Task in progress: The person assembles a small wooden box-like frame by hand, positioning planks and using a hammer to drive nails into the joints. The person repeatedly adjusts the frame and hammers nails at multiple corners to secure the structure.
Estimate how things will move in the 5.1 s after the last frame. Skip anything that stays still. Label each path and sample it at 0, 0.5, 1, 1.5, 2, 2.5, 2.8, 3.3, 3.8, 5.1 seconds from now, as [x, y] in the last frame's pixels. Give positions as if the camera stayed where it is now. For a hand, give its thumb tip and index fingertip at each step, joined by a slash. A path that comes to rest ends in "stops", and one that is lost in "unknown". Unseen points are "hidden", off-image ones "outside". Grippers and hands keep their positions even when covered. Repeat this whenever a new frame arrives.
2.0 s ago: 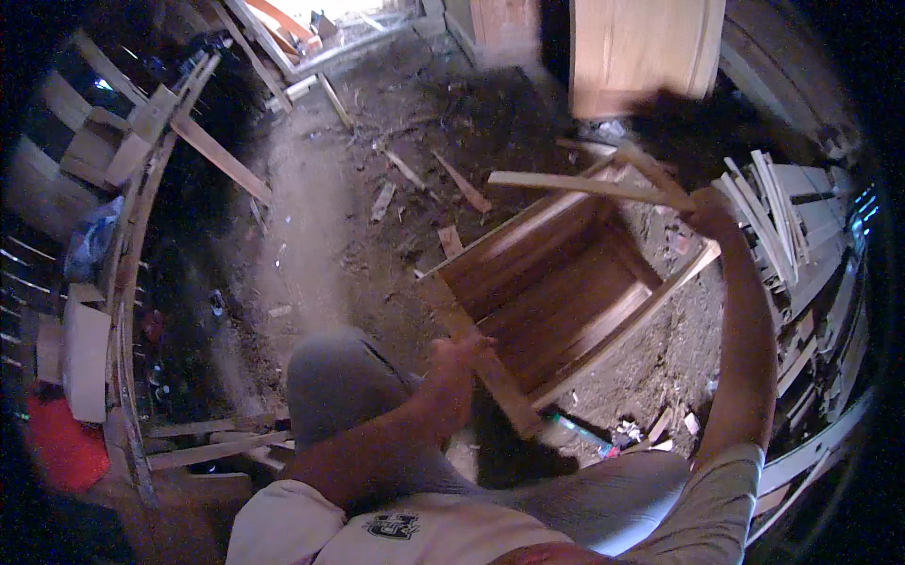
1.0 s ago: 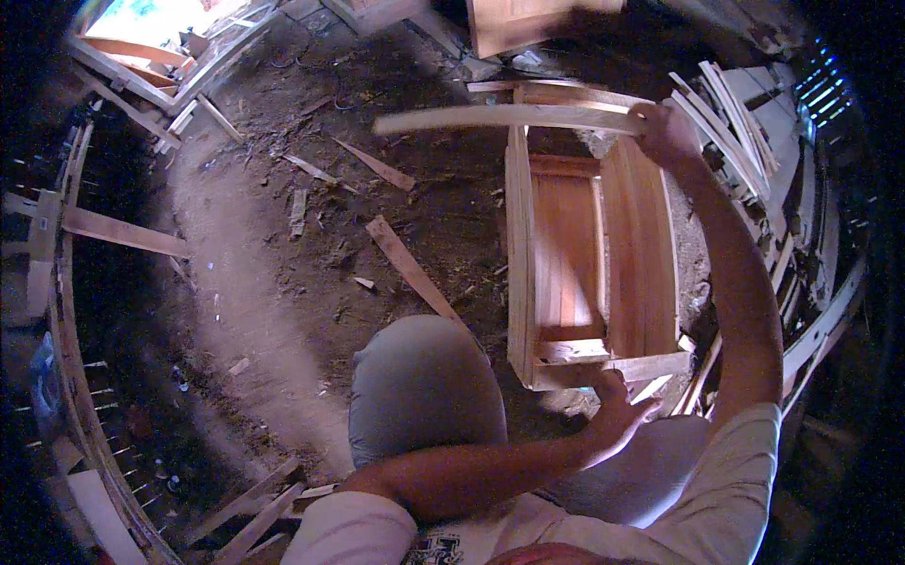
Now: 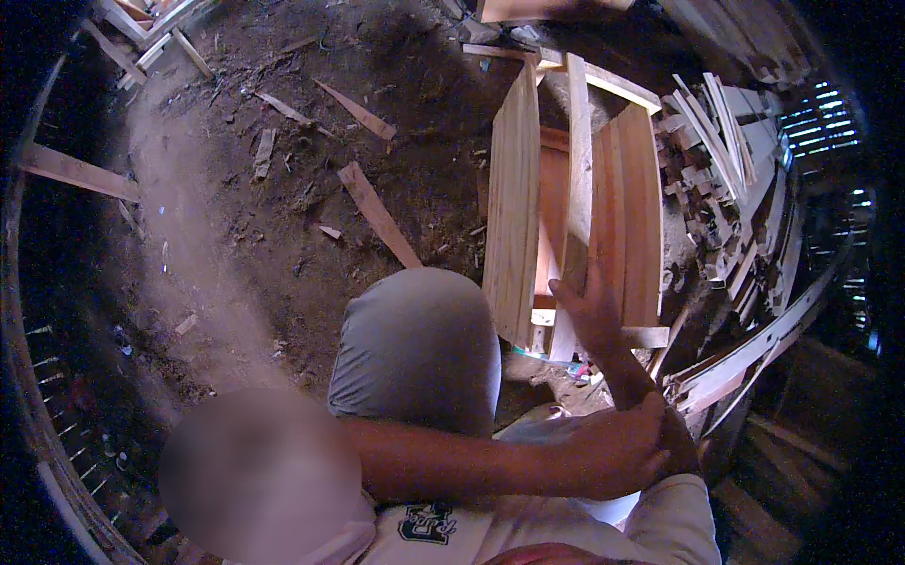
long pale wooden slat: [578, 198] [571, 198] [569, 199] [565, 197] [561, 198] [561, 199] [558, 200] [553, 210] [555, 218] [553, 192]
left hand: [665, 449]/[650, 421] [663, 445]/[646, 416] [658, 444]/[645, 400] [664, 439]/[646, 408] [664, 433]/[647, 401] [663, 434]/[645, 400] [659, 433]/[642, 403] [656, 434]/[637, 407] [655, 439]/[640, 418] [552, 343]/[551, 323]
right hand: [553, 280]/[576, 261] [541, 274]/[560, 245] [541, 274]/[568, 239] [537, 276]/[571, 237] [537, 280]/[556, 254] [540, 288]/[559, 262] [538, 289]/[556, 261] [532, 285]/[551, 262] [538, 274]/[555, 256] [530, 272]/[519, 273]

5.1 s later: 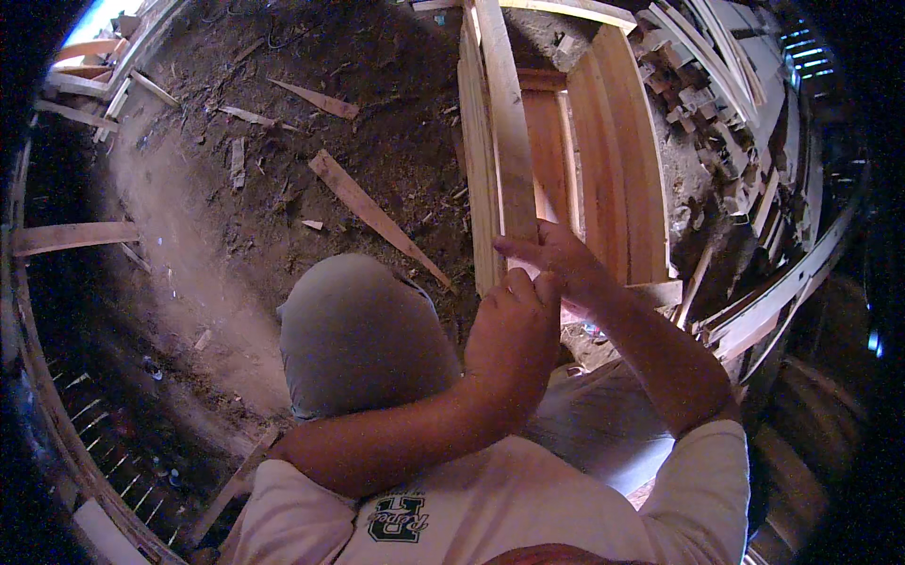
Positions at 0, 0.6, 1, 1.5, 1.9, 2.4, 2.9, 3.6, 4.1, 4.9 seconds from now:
long pale wooden slat: [512, 141] [504, 140] [504, 138] [511, 144] [512, 147] [524, 150] [531, 156] [530, 186] [514, 179] [511, 161]
metal nail: hidden hidden hidden hidden hidden hidden [528, 231] [582, 231] [588, 264] hidden
left hand: [537, 315]/[532, 293] [512, 309]/[512, 290] [495, 310]/[506, 283] [514, 314]/[509, 283] [518, 312]/[516, 271] [506, 308]/[512, 262] [511, 312]/[509, 262] [478, 304]/[472, 239] [516, 211]/[553, 189] [486, 280]/[543, 255]
right hand: [498, 239]/[492, 239] [487, 233]/[478, 237] [476, 237]/[479, 235] [471, 227]/[486, 232] [476, 234]/[490, 223] [493, 249]/[501, 227] [532, 257]/[527, 231] [599, 245]/[598, 228] [607, 276]/[605, 264] [549, 321]/[539, 306]

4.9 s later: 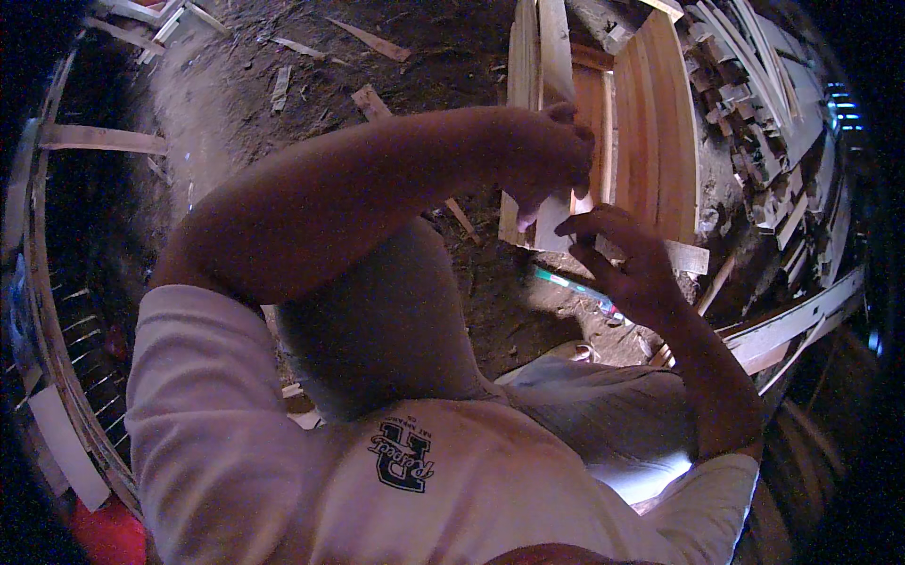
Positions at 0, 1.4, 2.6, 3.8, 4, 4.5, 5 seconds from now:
long pale wooden slat: [556, 102] [556, 103] [596, 127] [564, 84] [556, 75] [556, 76] [555, 152]
short wooden plank: hidden hidden hidden [687, 260] [673, 262] [607, 267] [576, 264]
left hand: [514, 214]/[575, 200] [511, 224]/[560, 202] [577, 130]/[611, 106] [604, 176]/[625, 157] [601, 175]/[624, 148] [586, 159]/[601, 126] [569, 138]/[568, 112]
right hand: [576, 249]/[569, 231] [564, 245]/[553, 229] [661, 329]/[658, 336] [719, 265]/[711, 279] [695, 275]/[693, 294] [644, 307]/[658, 295] [593, 281]/[592, 264]

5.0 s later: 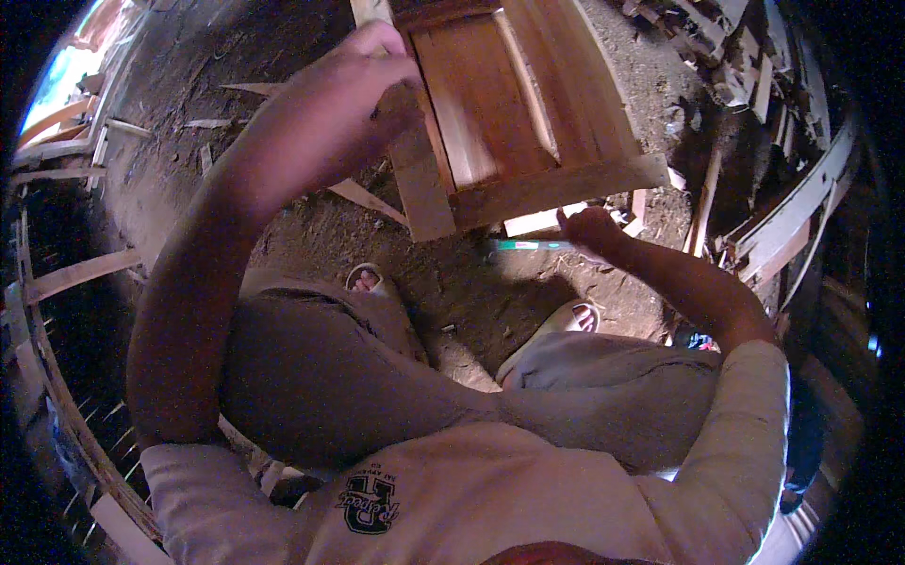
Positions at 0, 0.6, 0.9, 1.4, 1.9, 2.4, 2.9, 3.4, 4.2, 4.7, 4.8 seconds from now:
long pale wooden slat: [410, 127] [395, 69] [400, 73] [405, 70] [404, 67] [407, 68] [412, 68] [403, 67] [390, 78] stops
short wooden plank: [544, 220] [538, 264] [575, 184] [554, 186] [552, 187] [554, 187] [554, 187] [552, 188] [549, 188] stops
left hand: [412, 105]/[402, 79] [450, 138]/[368, 56] [435, 138]/[375, 73] [447, 119]/[406, 111] [442, 123]/[403, 99] [437, 121]/[388, 61] [452, 123]/[416, 111] [448, 125]/[407, 90] [465, 197]/[470, 165] [461, 205]/[540, 191] [463, 205]/[523, 187]
right hand: [569, 232]/[561, 214] [584, 266]/[584, 250] [620, 217]/[615, 189] [595, 201]/[584, 169] [577, 199]/[565, 164] [579, 204]/[568, 166] [577, 206]/[566, 167] [575, 205]/[563, 163] [566, 210]/[559, 170] stops

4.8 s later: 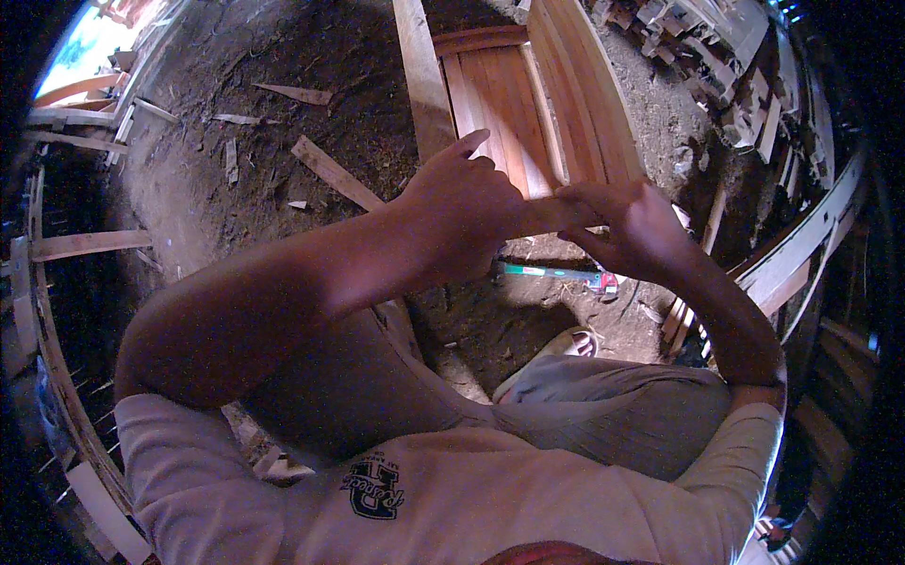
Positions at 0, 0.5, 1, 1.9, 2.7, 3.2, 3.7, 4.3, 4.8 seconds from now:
short wooden plank: [559, 212] [555, 214] [561, 214] [571, 213] [552, 216] [536, 218] stops
left hand: [483, 222]/[539, 211] [457, 212]/[489, 179] [470, 220]/[463, 196] [511, 223]/[511, 195] [473, 237]/[494, 191] [454, 252]/[473, 188] [454, 254]/[478, 202] [455, 239]/[474, 192] [456, 248]/[473, 198]

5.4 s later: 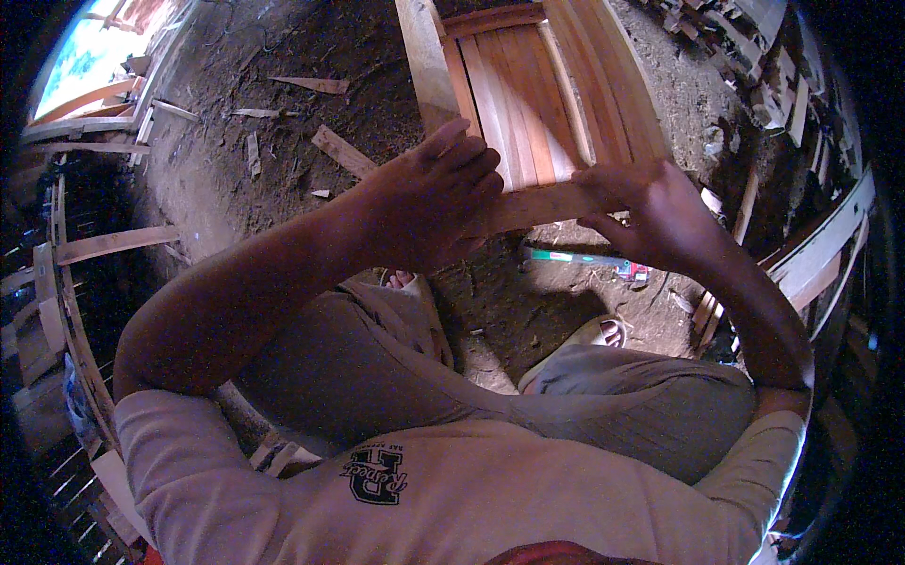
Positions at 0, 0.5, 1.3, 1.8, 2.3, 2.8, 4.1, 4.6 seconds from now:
long pale wooden slat: [433, 85] [432, 86] [447, 61] [442, 69] [468, 62] [467, 65] [437, 84] [433, 83]
short wooden plank: [554, 205] [553, 205] [577, 200] [581, 194] [592, 194] [589, 195] [567, 200] [559, 203]
left hand: [479, 234]/[487, 185] [479, 232]/[484, 184] [489, 228]/[510, 181] [502, 52]/[429, 23] [498, 52]/[415, 21] [492, 53]/[420, 23] [481, 227]/[520, 165] [492, 238]/[502, 192]
right hand: [592, 217]/[591, 187] [590, 218]/[590, 189] [597, 219]/[596, 180] [605, 211]/[601, 180] [611, 217]/[606, 178] [611, 212]/[608, 180] [601, 215]/[589, 175] [593, 217]/[586, 183]

